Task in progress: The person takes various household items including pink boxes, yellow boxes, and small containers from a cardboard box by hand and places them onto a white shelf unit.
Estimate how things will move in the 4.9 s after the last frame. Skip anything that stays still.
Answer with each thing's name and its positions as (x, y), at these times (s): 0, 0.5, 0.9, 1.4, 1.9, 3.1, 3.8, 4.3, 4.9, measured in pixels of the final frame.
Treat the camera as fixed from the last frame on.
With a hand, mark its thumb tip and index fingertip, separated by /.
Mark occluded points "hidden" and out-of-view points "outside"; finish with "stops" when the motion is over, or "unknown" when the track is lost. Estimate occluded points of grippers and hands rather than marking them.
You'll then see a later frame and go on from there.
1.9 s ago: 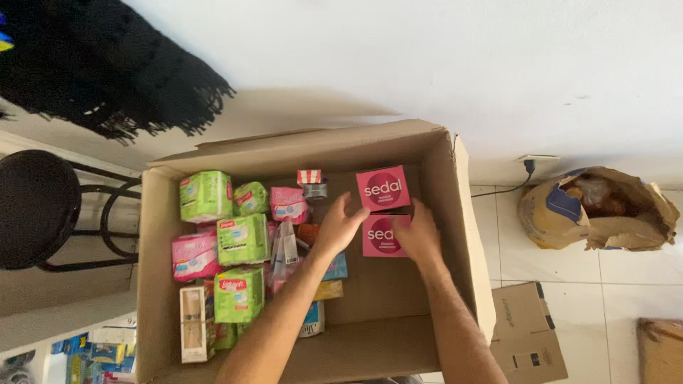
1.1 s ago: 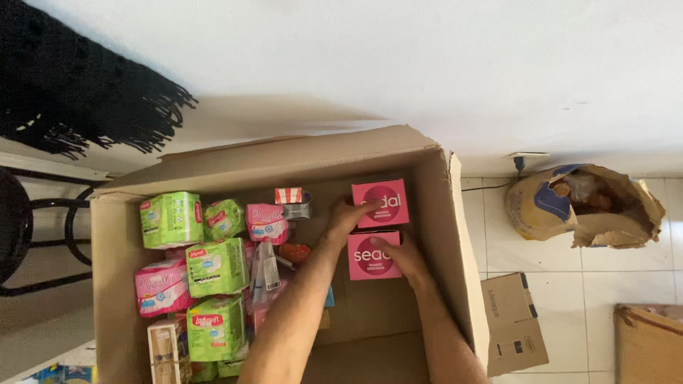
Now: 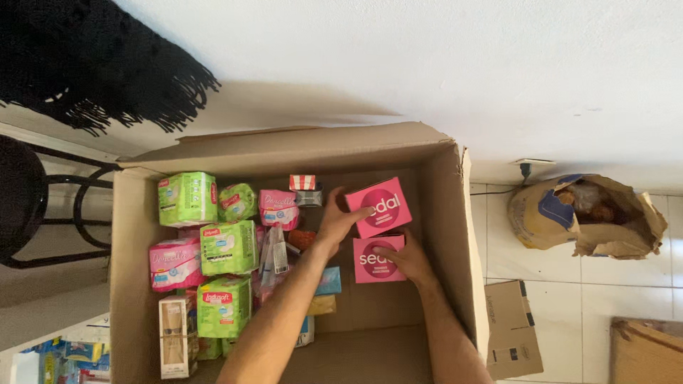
pink Sedal box: (379, 207) (366, 221) (382, 231) (338, 220) (216, 312) outside hidden hidden hidden
pink Sedal box: (379, 258) (383, 265) (383, 272) (376, 252) (270, 250) outside hidden hidden hidden
left hand: (380, 212)/(347, 191) (361, 219)/(350, 205) (374, 228)/(365, 211) (331, 221)/(324, 196) (207, 321)/(174, 244) outside unknown
right hand: (370, 252)/(385, 232) (381, 249)/(397, 232) (395, 235)/(401, 226) (392, 220)/(405, 195) (294, 220)/(314, 174) outside outside outside unknown

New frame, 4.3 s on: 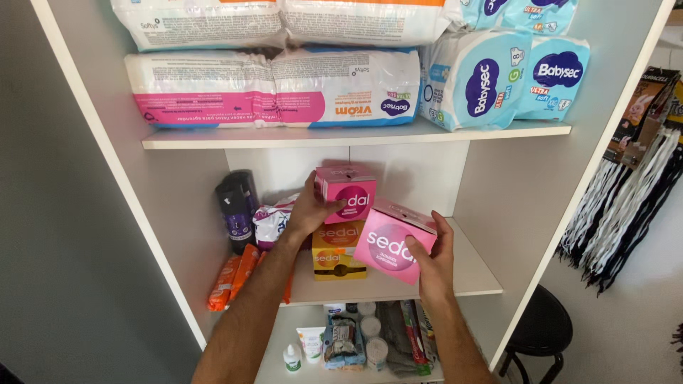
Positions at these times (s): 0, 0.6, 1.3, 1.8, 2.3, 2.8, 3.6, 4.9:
pink Sedal box: (346, 193) (336, 188) (334, 168) (334, 168) (334, 168) (334, 168) (334, 168) hidden
pink Sedal box: (394, 242) (374, 235) (326, 217) (333, 210) (336, 210) (339, 215) (339, 215) hidden
left hand: (367, 200)/(327, 166) (324, 200)/(302, 172) (332, 241)/(307, 200) (338, 236)/(306, 202) (338, 235)/(310, 203) (346, 244)/(310, 215) (428, 338)/(399, 284) outside
right hand: (403, 239)/(433, 214) (380, 233)/(411, 201) (341, 211)/(354, 182) (352, 209)/(360, 187) (356, 208)/(362, 187) (369, 222)/(380, 211) (430, 300)/(440, 271) outside

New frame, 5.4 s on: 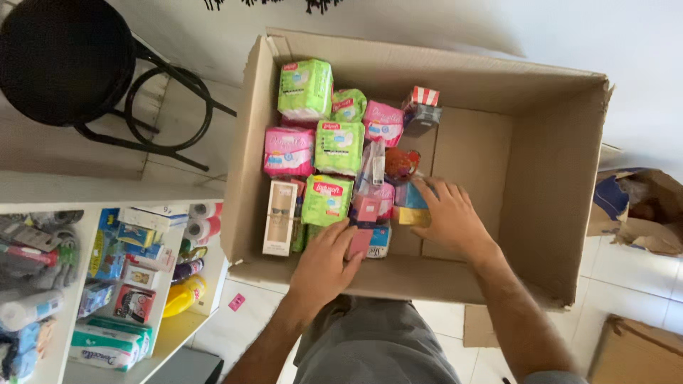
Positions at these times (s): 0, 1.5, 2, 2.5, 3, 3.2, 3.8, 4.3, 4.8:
yellow and blue perfume boxes: (411, 206) (424, 198) (432, 198) (432, 203) (432, 204) (437, 212) (428, 213) (373, 233) (309, 319)
black and red-striped perfume boxes: (423, 109) (423, 109) (423, 109) (423, 109) (433, 111) (447, 113) (470, 116) (419, 146) (330, 194)
left hand: (363, 253)/(357, 227) (412, 222)/(406, 171) (419, 222)/(416, 173) (413, 221)/(422, 179) (417, 227)/(423, 181) (424, 237)/(429, 187) (440, 233)/(389, 169) (364, 223)/(344, 199) (269, 342)/(273, 289)
right hand: (413, 228)/(415, 181) (450, 216)/(443, 157) (447, 221)/(435, 174) (428, 132)/(445, 85) (430, 132)/(444, 97) (448, 126)/(470, 94) (472, 104)/(478, 78) (418, 116)/(411, 115) (327, 162)/(319, 156)

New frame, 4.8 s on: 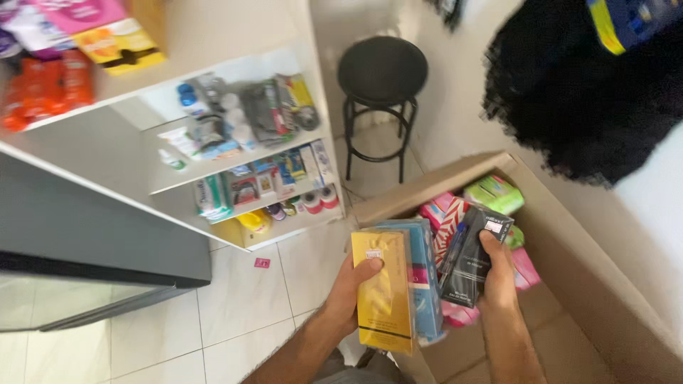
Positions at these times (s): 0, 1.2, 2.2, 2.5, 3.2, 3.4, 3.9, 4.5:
yellow and blue perfume boxes: (395, 285) (168, 173) (171, 87) (173, 83) (178, 51) (176, 31) outside outside
black and red-striped perfume boxes: (467, 251) (202, 84) outside outside outside outside outside outside
left hand: (381, 263)/(396, 250) (136, 151)/(161, 143) (145, 68)/(146, 57) (148, 67)/(149, 54) (164, 37)/(141, 9) (168, 17)/outside (161, 2)/outside outside/(147, 0)
right hand: (485, 235)/(477, 230) (215, 54)/(228, 45) outside (165, 22)/outside outside (179, 4)/outside (194, 33)/outside (209, 32)/outside

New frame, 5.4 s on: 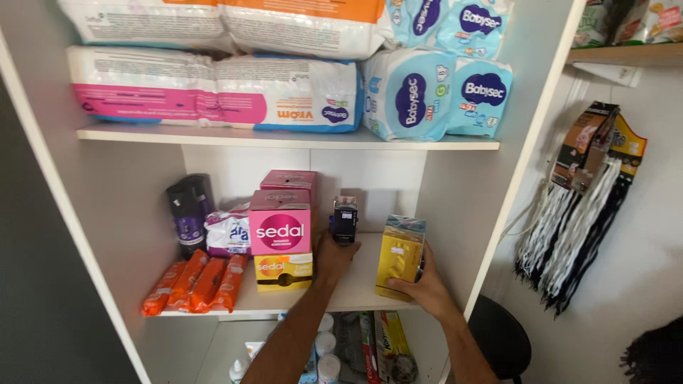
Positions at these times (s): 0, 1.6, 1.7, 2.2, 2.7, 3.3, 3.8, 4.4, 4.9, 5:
yellow and blue perfume boxes: (400, 258) (424, 285) (417, 278) (388, 247) (370, 216) stops
black and red-striped perfume boxes: (345, 220) (402, 208) (404, 207) (406, 213) stops
left hand: (358, 244)/(346, 233) (409, 237)/(400, 218) (407, 232)/(398, 220) (393, 257)/(388, 224) (379, 229)/(370, 202) (386, 228)/(379, 204) (344, 272)/(339, 261) (287, 254)/(253, 226) (287, 251)/(265, 228) (287, 252)/(266, 227)
right hand: (389, 281)/(419, 239) (402, 313)/(422, 269) (399, 304)/(423, 262) (376, 267)/(388, 233) (371, 260)/(401, 225) (370, 259)/(396, 226) (365, 259)/(371, 238) (300, 239)/(308, 223) (306, 224)/(297, 222) (308, 224)/(297, 221)

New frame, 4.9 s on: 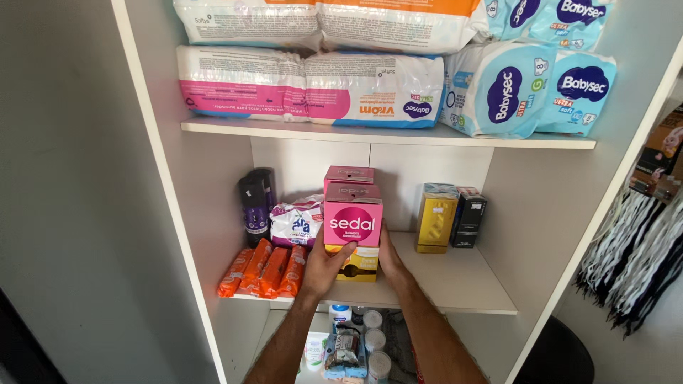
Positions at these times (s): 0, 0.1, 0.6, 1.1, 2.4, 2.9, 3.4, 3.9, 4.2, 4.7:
folded gray towel: (398, 347) (398, 347) (398, 347) (398, 347) (398, 347) (405, 339) (407, 343) (409, 338) (423, 348) outside
left hand: (358, 243)/(334, 219) (359, 243)/(336, 219) (355, 276)/(314, 243) outside/(378, 355) outside (400, 366)/(393, 358) (415, 345)/(397, 345) (400, 347)/(394, 330) (412, 365)/(410, 338) outside
right hand: (377, 217)/(363, 216) (378, 217)/(363, 215) (422, 240)/(406, 228) (433, 364)/(428, 351) (403, 377)/(401, 364) (413, 361)/(420, 344) (414, 368)/(411, 353) (422, 364)/(419, 342) (447, 358)/(441, 345) (450, 376)/(434, 360)

